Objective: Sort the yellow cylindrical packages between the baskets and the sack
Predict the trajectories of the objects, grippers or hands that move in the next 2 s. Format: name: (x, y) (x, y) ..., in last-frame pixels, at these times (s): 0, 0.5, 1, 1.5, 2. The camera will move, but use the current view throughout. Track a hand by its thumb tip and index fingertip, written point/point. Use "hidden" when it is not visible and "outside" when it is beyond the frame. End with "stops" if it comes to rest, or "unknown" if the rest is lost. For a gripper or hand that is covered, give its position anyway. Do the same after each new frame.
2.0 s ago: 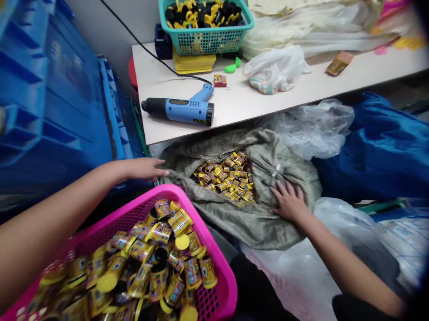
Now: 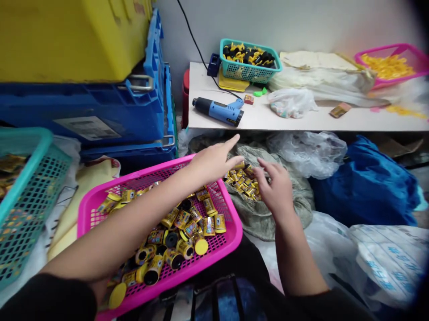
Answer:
left hand: (240, 157)/(237, 136) (193, 183)/(192, 177) (199, 186)/(196, 179) (237, 157)/(244, 142) (197, 182)/(196, 177)
right hand: (257, 169)/(257, 160) (196, 198)/(195, 192) (236, 186)/(231, 169) (199, 205)/(200, 203) (227, 181)/(222, 166)

